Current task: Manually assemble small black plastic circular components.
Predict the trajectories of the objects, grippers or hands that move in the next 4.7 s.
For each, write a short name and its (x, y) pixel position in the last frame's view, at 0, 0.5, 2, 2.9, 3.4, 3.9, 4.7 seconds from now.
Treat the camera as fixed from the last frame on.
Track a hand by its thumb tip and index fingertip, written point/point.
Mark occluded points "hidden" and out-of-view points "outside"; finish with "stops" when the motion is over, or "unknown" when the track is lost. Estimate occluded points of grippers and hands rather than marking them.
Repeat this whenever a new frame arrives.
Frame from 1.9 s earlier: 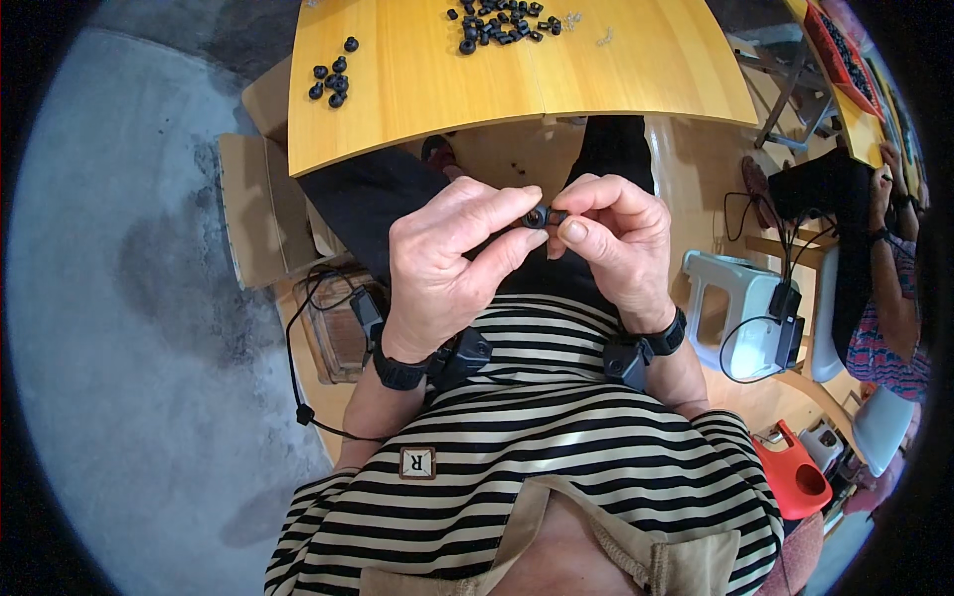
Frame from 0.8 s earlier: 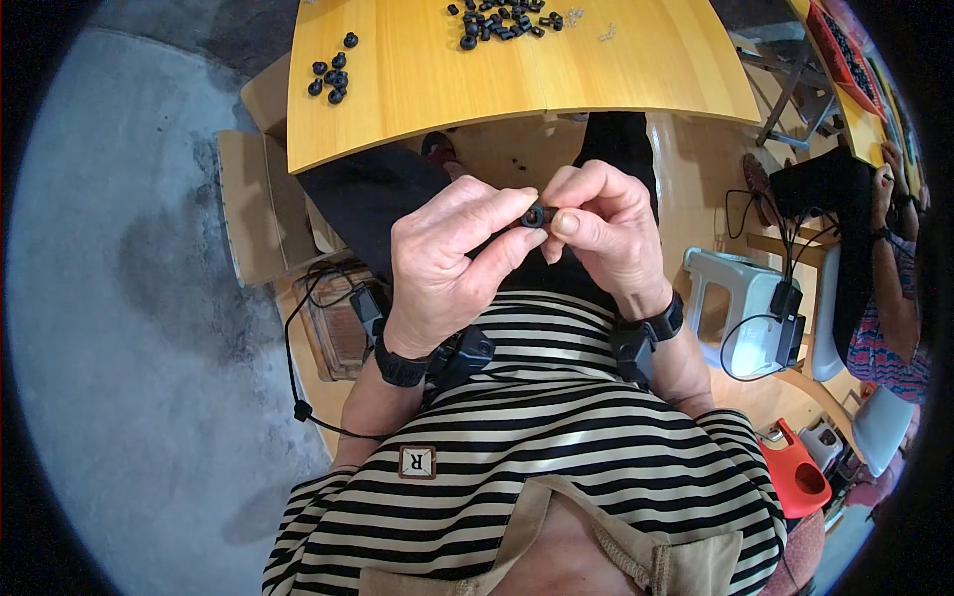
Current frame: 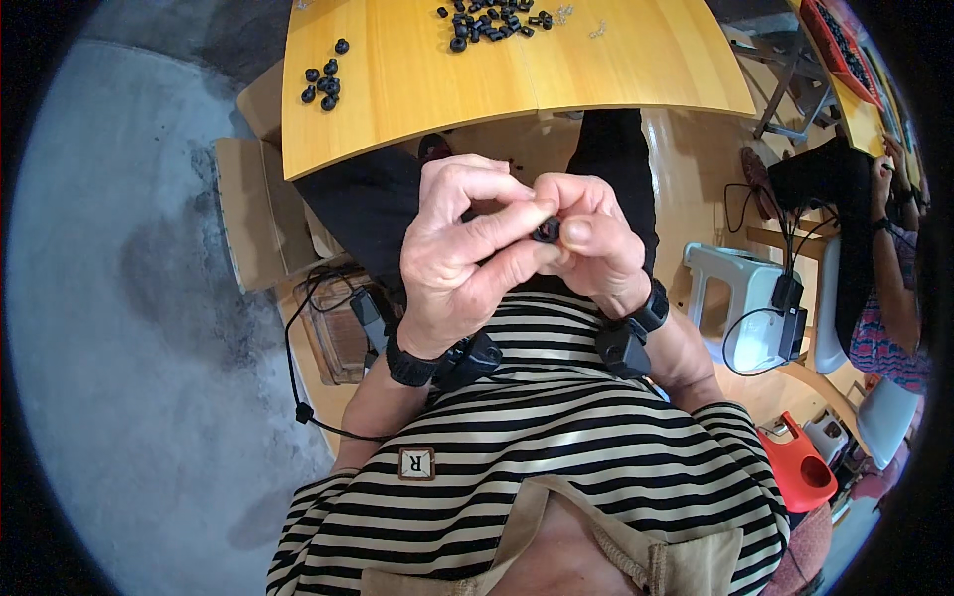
round black plastic cap: (546, 229) hidden hidden hidden hidden hidden (526, 234)
left hand: (552, 250)/(552, 206) (539, 247)/(538, 214) (533, 252)/(540, 226) (535, 246)/(542, 211) (540, 252)/(538, 222) (540, 249)/(542, 220) (534, 245)/(543, 213)
right hand: (570, 220)/(545, 227) (534, 236)/(542, 236) (535, 238)/(518, 237) (543, 234)/(541, 234) (529, 240)/(531, 241) (530, 232)/(528, 235) (539, 215)/(530, 241)

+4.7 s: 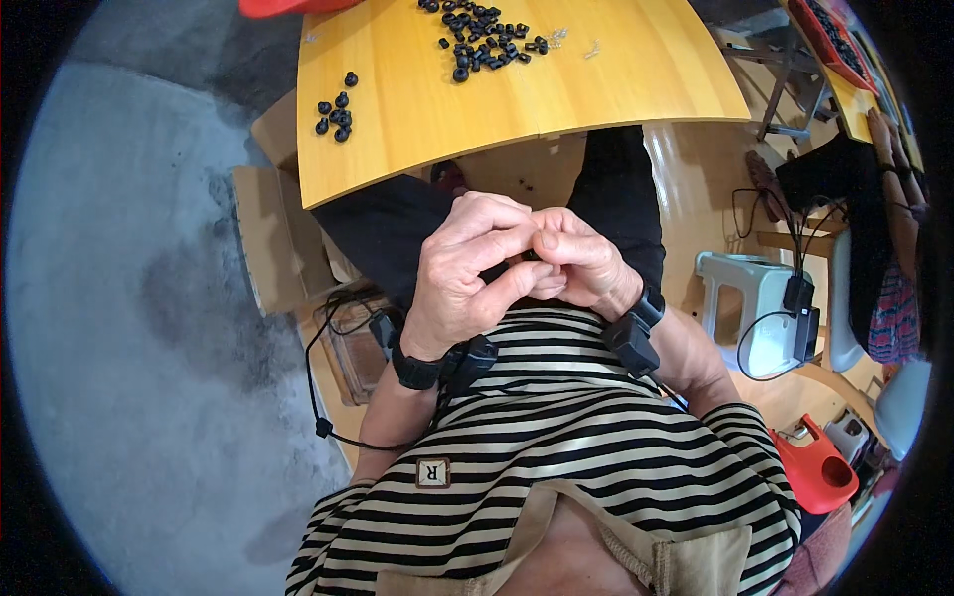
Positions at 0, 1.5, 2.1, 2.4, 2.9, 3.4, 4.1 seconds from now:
round black plastic cap: (529, 253) (331, 154) (323, 139) stops
round black plastic cap: (459, 74) (459, 74) (459, 74) (459, 74) (459, 82) (527, 215) (523, 221)
left hand: (539, 263)/(545, 233) (339, 162)/(320, 148) (325, 144)/(309, 138) (440, 100)/(425, 84) (468, 93)/(458, 81) (529, 235)/(532, 199) (526, 242)/(521, 201)
right hand: (541, 234)/(535, 259) (536, 148)/(529, 174) (555, 66)/(554, 88) (563, 53)/(560, 79) (555, 58)/(557, 85) (541, 198)/(540, 219) (542, 203)/(542, 231)

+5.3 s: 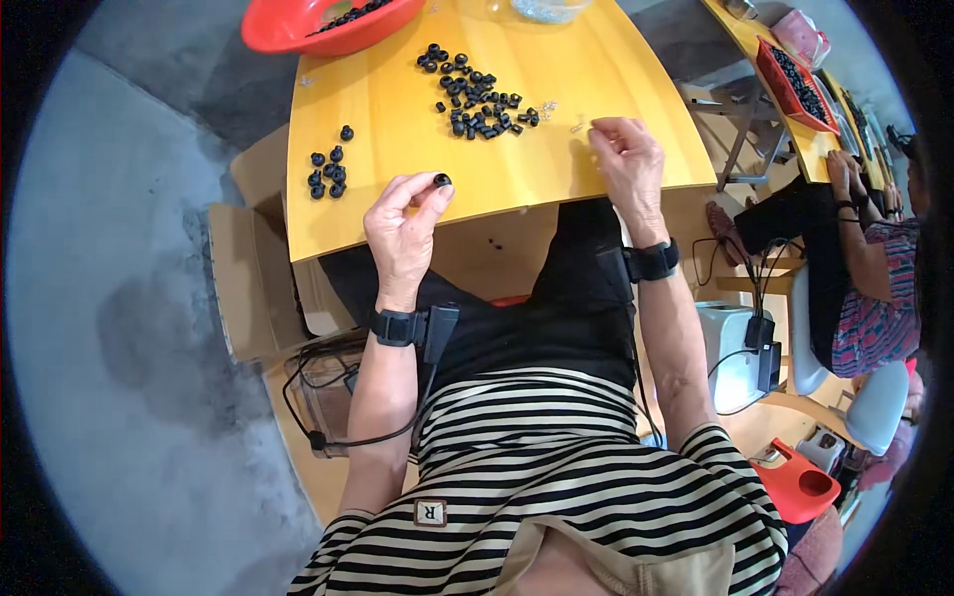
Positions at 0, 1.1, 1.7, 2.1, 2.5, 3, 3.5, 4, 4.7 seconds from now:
round black plastic cap: (441, 180) (469, 212) (500, 257) (502, 269) (505, 277) (496, 277) (484, 267) (471, 256) (515, 302)
small black plastic cylinder: (516, 128) (516, 128) (516, 128) (516, 128) (516, 128) (516, 128) (516, 128) (514, 127) (535, 263)
tiny metal spring: hidden (543, 192) (511, 258) hidden hidden hidden hidden hidden hidden
left hand: (447, 192)/(440, 175) (468, 227)/(461, 204) (493, 267)/(492, 241) (498, 275)/(501, 249) (510, 287)/(509, 257) (504, 289)/(499, 258) (484, 265)/(476, 238) (477, 271)/(467, 243) (515, 320)/(513, 281)
right hand: (595, 132)/(597, 125) (564, 180)/(554, 177) (522, 261)/(519, 257) (517, 270)/(519, 263) (514, 263)/(522, 263) (501, 265)/(506, 289) (481, 245)/(489, 271) (524, 128)/(526, 120) (544, 259)/(540, 250)

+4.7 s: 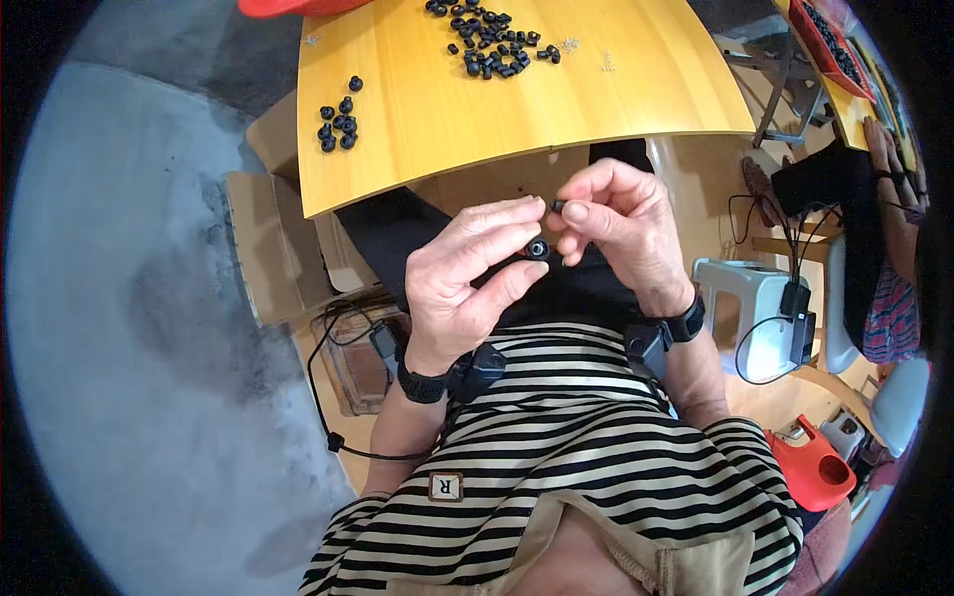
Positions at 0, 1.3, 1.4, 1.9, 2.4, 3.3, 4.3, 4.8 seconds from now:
small black plastic cylinder: (559, 206) (551, 233) (546, 234) (544, 239) (536, 244) (542, 240) (541, 242) (560, 249)
right hand: (570, 202)/(565, 192) (556, 246)/(558, 223) (553, 249)/(556, 224) (549, 252)/(553, 224) (540, 257)/(546, 231) (557, 242)/(549, 227) (550, 240)/(547, 232) (567, 240)/(537, 240)

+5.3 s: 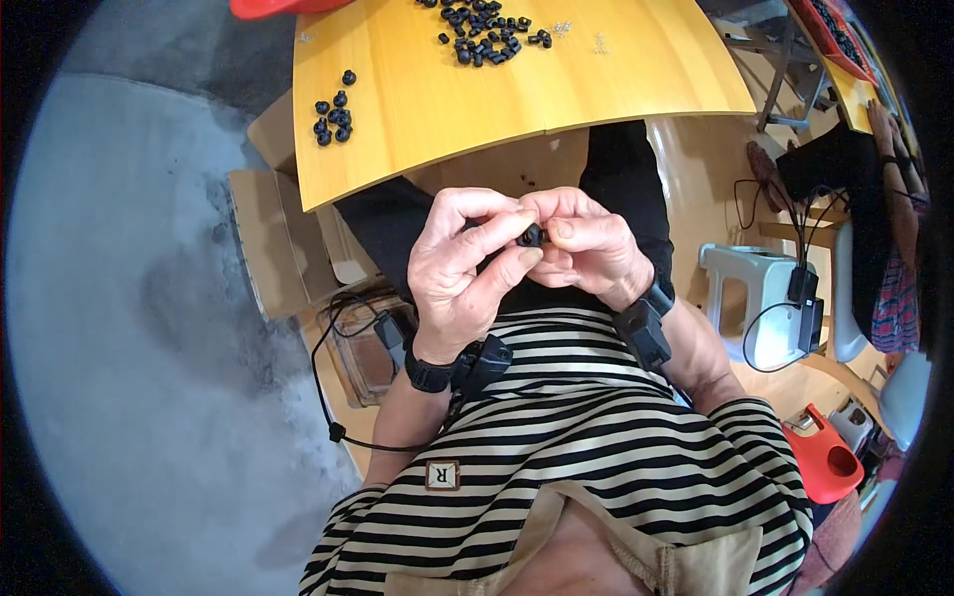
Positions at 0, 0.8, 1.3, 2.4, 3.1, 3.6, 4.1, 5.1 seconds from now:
left hand: (537, 250)/(529, 212) (534, 248)/(541, 219) (540, 255)/(544, 224) (529, 239)/(526, 206) (529, 239)/(528, 205) (532, 249)/(527, 210) (527, 241)/(522, 199) (527, 240)/(520, 198)
right hand: (548, 214)/(536, 234) (538, 231)/(543, 242) (535, 248)/(544, 243) (522, 219)/(538, 223) (531, 222)/(544, 221) (536, 226)/(547, 226) (545, 233)/(543, 211) (549, 229)/(546, 209)

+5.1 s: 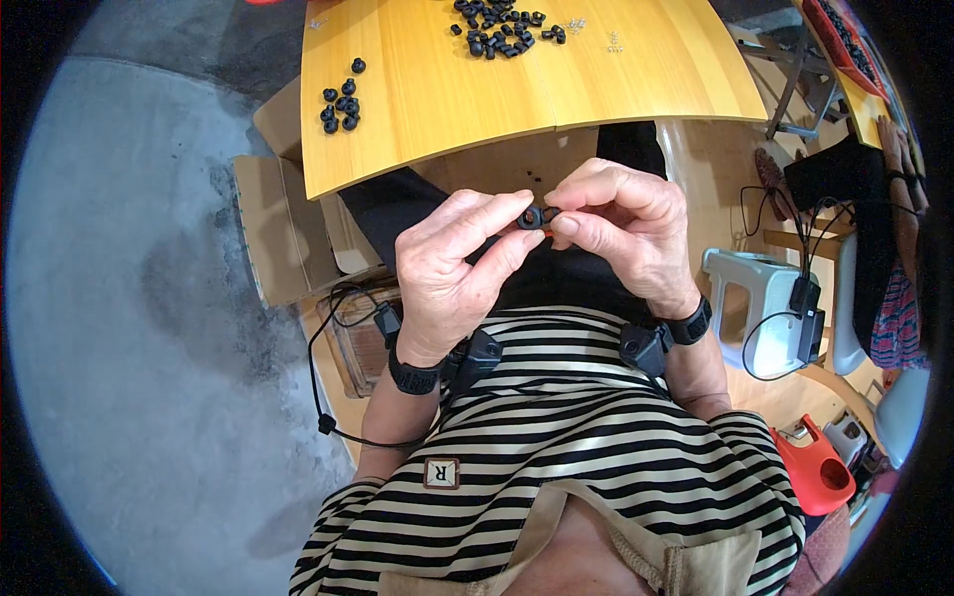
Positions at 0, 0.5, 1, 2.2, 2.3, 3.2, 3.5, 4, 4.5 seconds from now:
round black plastic cap: (531, 218) (533, 221) (555, 240) (547, 237) (546, 237) (542, 214) (543, 215) (538, 219) (527, 214)
small black plastic cylinder: (550, 215) (548, 220) (568, 245) hidden hidden hidden hidden hidden hidden
left hand: (534, 236)/(529, 193) (535, 239)/(532, 198) (554, 257)/(560, 217) (560, 256)/(562, 224) (558, 252)/(559, 215) (541, 235)/(541, 195) (544, 232)/(539, 191) (545, 240)/(536, 198) (536, 238)/(530, 200)
right hand: (557, 226)/(555, 205) (554, 234)/(558, 214) (571, 259)/(549, 225) (552, 240)/(534, 240) (554, 237)/(536, 237) (553, 215)/(561, 207) (561, 206)/(559, 211) (547, 218)/(567, 219) (534, 220)/(560, 218)

